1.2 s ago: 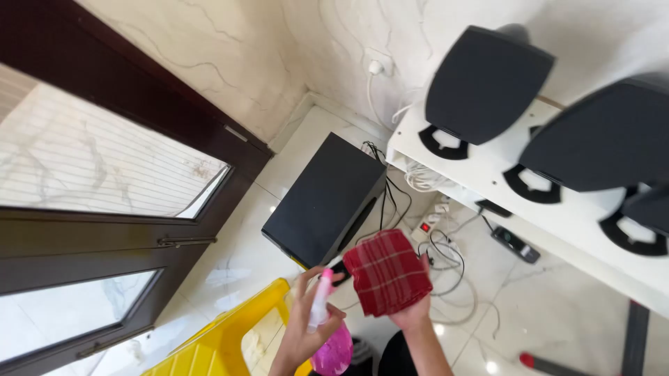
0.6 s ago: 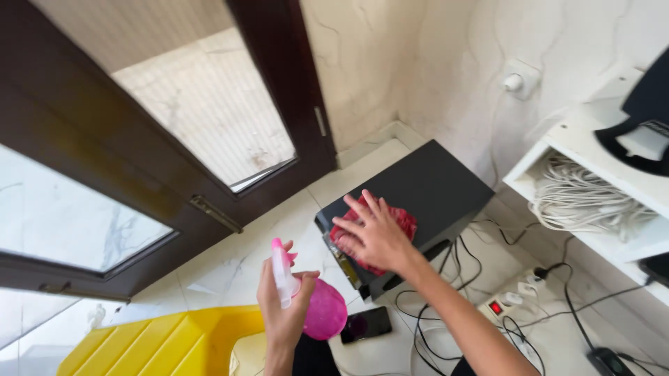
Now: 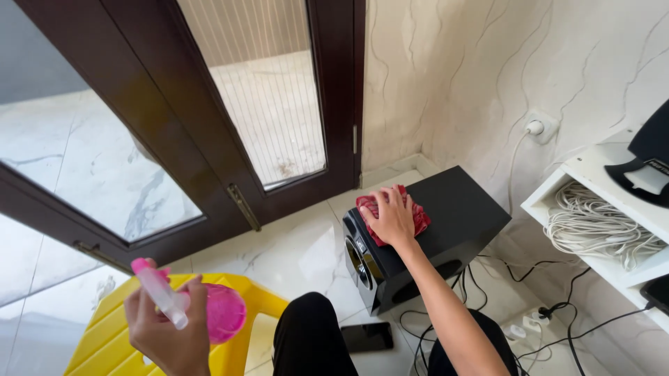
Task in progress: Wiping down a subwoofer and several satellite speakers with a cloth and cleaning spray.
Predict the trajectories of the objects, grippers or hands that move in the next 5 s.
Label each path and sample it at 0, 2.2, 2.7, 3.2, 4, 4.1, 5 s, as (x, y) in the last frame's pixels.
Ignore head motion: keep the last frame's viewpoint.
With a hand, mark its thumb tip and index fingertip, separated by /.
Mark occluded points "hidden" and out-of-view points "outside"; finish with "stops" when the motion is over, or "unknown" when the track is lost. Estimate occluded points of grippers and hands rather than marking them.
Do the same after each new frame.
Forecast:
pink spray bottle: (204, 308) (178, 302) stops
red checkered cloth: (393, 215) (444, 216) (444, 221) (453, 227) (435, 228) (433, 230) (420, 180)
right hand: (361, 213)/(368, 195) (421, 216)/(423, 196) (420, 219)/(425, 199) (426, 226)/(426, 209) (407, 240)/(406, 216) (407, 245)/(405, 219) (402, 187)/(401, 172)

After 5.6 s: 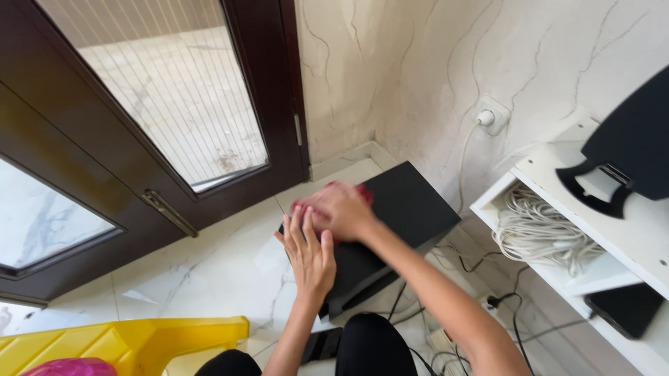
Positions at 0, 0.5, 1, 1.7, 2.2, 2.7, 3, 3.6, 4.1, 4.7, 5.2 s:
red checkered cloth: (334, 206) (417, 245) (352, 230) (380, 263) (440, 241) (447, 233) (427, 257) (401, 262) (396, 258) (355, 288) (387, 267)
left hand: (329, 234)/(312, 210) (331, 236)/(324, 221) (326, 239)/(308, 214) (331, 233)/(333, 220) stops
right hand: (312, 219)/(305, 201) (397, 253)/(397, 228) (324, 257)/(318, 232) (366, 280)/(368, 254) (447, 240)/(439, 228) (451, 235)/(448, 221) (437, 249)/(413, 245) (407, 260)/(416, 247) (399, 262)/(399, 254) (364, 288)/(380, 279) (390, 268)/(393, 256)

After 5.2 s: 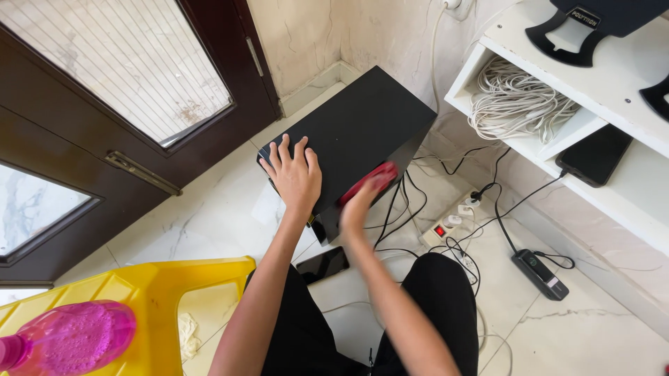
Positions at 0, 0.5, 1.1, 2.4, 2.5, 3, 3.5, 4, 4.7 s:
red checkered cloth: (370, 183) (325, 223) (345, 232) (406, 159) (405, 158) (405, 156) (401, 152) stops
black smartphone with charging cable: (594, 155) (594, 155) (594, 155) (594, 155) (594, 155) (571, 153) (579, 148) (571, 143) (571, 143)
left hand: (308, 151)/(305, 140) (303, 153)/(300, 141) (303, 150)/(301, 137) (395, 178)/(396, 141) (394, 180)/(395, 140) (394, 178)/(394, 139) (392, 173)/(391, 133) stops
right hand: (372, 181)/(375, 172) (321, 228)/(340, 216) (360, 221)/(352, 211) (614, 196)/(605, 189) (637, 172)/(643, 168) (586, 132)/(618, 121) (623, 120)/(626, 121) (619, 112)/(602, 110) (619, 107)/(600, 104)

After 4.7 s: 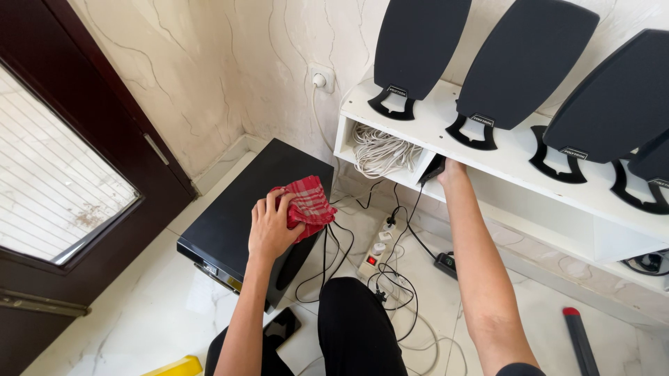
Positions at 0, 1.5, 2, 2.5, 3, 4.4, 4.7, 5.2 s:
red checkered cloth: (305, 207) (304, 206) (303, 206) (303, 207) (304, 207) (464, 138) (463, 134) (456, 136)
black smartphone with charging cable: (433, 168) (438, 171) (437, 171) (437, 171) (437, 171) (431, 180) (434, 181) (419, 188)
left hand: (302, 226)/(291, 194) (301, 226)/(290, 194) (302, 226)/(290, 194) (302, 226)/(290, 194) (302, 227)/(290, 195) (452, 148)/(457, 123) (454, 154)/(449, 126) (451, 157)/(442, 126)
right hand: (451, 138)/(441, 137) (451, 137)/(442, 142) (451, 140)/(441, 144) (451, 137)/(442, 141) (462, 144)/(447, 142) (459, 155)/(446, 144) (462, 151)/(450, 143) (449, 142)/(442, 134)

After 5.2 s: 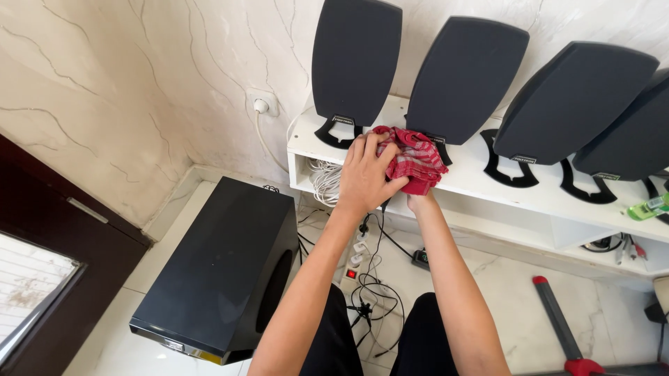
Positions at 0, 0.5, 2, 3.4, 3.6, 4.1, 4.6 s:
red checkered cloth: (410, 159) (411, 161) (412, 160) (416, 162) (418, 165) (406, 162) (367, 156)
black smartphone with charging cable: (385, 203) (389, 199) (399, 198) (398, 200) (399, 202) (401, 204) (404, 207)
left hand: (409, 180)/(395, 150) (409, 179)/(396, 151) (408, 180)/(398, 153) (410, 181)/(402, 156) (408, 183)/(404, 157) (322, 177)/(314, 140) (290, 173)/(300, 140)
right hand: (405, 154)/(397, 145) (405, 153)/(396, 145) (411, 160)/(398, 155) (408, 168)/(413, 156) (412, 186)/(414, 185) (377, 196)/(381, 158) (362, 182)/(348, 148)

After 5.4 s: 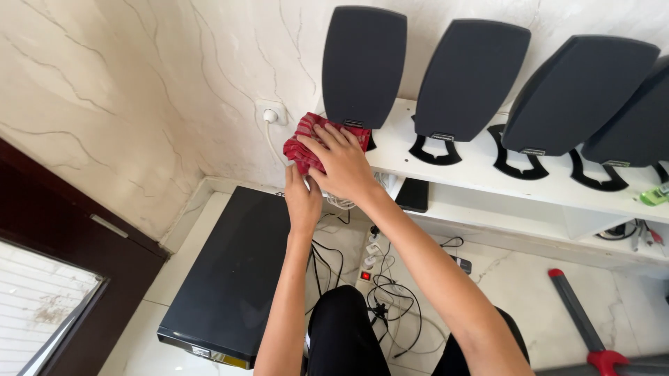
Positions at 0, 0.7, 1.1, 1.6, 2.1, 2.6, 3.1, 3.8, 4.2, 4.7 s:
red checkered cloth: (322, 143) (442, 173) (549, 184) (551, 184) (445, 163) (412, 156) (477, 172) (567, 188) (596, 185) (584, 178)
black smartphone with charging cable: (413, 195) (413, 195) (459, 195) (450, 200) hidden hidden hidden (475, 197) (422, 197) (424, 196)
left hand: (310, 175)/(304, 160) (448, 231)/(445, 203) (443, 216)/(455, 191) (452, 212)/(421, 188) (456, 211)/(448, 188) (447, 220)/(438, 195) (447, 220)/(447, 199) (521, 185)/(525, 174) (455, 188)/(439, 172) (456, 172)/(446, 166)
right hand: (312, 167)/(303, 135) (428, 201)/(421, 166) (528, 212)/(532, 178) (530, 212)/(537, 180) (428, 188)/(429, 154) (388, 176)/(394, 144) (434, 188)/(455, 153) (530, 209)/(553, 166) (557, 186)/(578, 160) (551, 180)/(564, 156)

